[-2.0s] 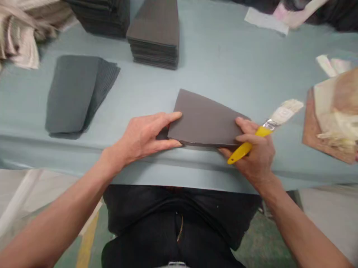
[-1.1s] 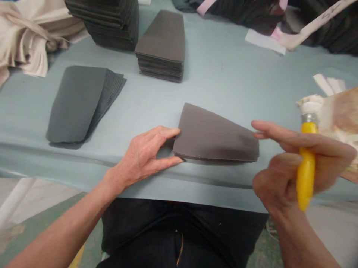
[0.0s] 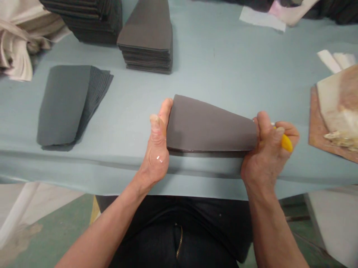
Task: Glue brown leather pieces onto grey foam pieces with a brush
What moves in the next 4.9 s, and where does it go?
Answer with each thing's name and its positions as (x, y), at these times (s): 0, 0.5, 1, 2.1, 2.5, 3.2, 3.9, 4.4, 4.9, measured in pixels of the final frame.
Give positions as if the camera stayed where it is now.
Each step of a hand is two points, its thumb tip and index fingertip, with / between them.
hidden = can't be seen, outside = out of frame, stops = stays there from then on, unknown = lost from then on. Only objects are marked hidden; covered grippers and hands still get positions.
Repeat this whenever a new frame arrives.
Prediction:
yellow-handled glue brush: (284, 141) (277, 138) hidden (202, 47) (188, 39) (192, 37) (215, 34) (240, 42) (270, 44)
left hand: (154, 122)/(173, 96) (156, 126)/(172, 97) (178, 129)/(187, 121) (173, 132)/(188, 124) (173, 131)/(188, 124) (174, 131)/(189, 124) (173, 134)/(189, 125) (172, 135)/(186, 125) (169, 138)/(185, 125)

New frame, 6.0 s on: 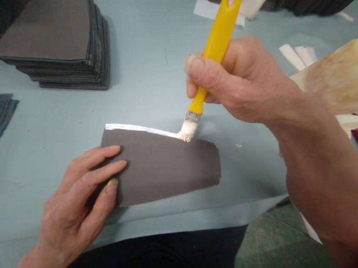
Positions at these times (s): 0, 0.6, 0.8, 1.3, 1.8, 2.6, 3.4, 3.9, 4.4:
yellow-handled glue brush: (210, 65) (255, 74) (272, 79) (311, 108) (199, 228) hidden hidden hidden hidden
left hand: (109, 184)/(128, 164) (111, 181)/(130, 162) (111, 180)/(127, 162) (112, 180)/(127, 166) (98, 187)/(125, 170) (92, 192)/(123, 182) (91, 190)/(118, 162) (88, 188)/(116, 155) (93, 183)/(118, 154)
right hand: (177, 65)/(194, 103) (212, 84)/(226, 116) (226, 92)/(237, 121) (316, 69)/(286, 109) unknown

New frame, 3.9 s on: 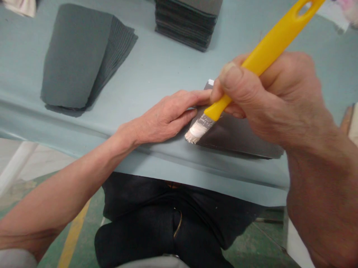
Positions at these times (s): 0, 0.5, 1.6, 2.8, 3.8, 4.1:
yellow-handled glue brush: (249, 71) (250, 74) (269, 87) (328, 95) outside outside
left hand: (198, 114)/(219, 99) (199, 113)/(216, 100) (203, 115)/(219, 100) (199, 116)/(213, 92) unknown
right hand: (212, 72)/(232, 112) (217, 66)/(230, 110) (230, 85)/(236, 117) (284, 93)/(283, 122) (343, 108)/(337, 133) outside

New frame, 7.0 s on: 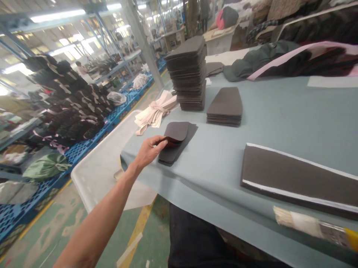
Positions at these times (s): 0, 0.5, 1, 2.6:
brown leather piece: (176, 132) (172, 130) (170, 111) hidden
left hand: (169, 140)/(169, 143) (165, 124)/(165, 123) (164, 73)/(169, 75) unknown

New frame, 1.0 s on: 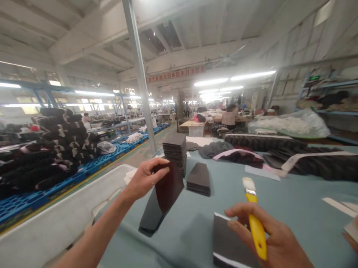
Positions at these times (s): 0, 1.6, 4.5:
yellow-handled glue brush: (255, 218) (286, 216) outside
brown leather piece: (168, 186) (227, 223) (256, 244)
right hand: (224, 214)/(226, 211) (253, 199)/(258, 204) outside/(326, 263)

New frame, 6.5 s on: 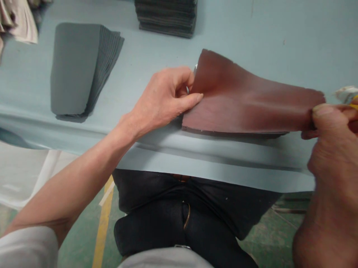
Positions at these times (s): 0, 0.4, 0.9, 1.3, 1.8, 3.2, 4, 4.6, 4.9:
yellow-handled glue brush: (350, 99) outside (353, 109) (346, 108) (344, 109) (332, 113) (332, 97) (333, 80) (308, 91)
brown leather piece: (247, 100) (243, 99) (234, 98) (236, 97) (231, 98) (230, 98) (229, 100) (226, 99) (221, 102)
left hand: (199, 100)/(187, 100) (199, 98)/(187, 98) (200, 96)/(186, 96) (200, 90)/(190, 95) (191, 95)/(175, 92) (196, 95)/(181, 92) (200, 95)/(185, 95) (199, 95)/(185, 99) (199, 96)/(185, 99)
right hand: (305, 114)/(349, 109) (306, 116)/(344, 105) (303, 106)/(330, 103) (298, 108)/(323, 102) (296, 109)/(324, 103) (286, 117)/(310, 105) unknown

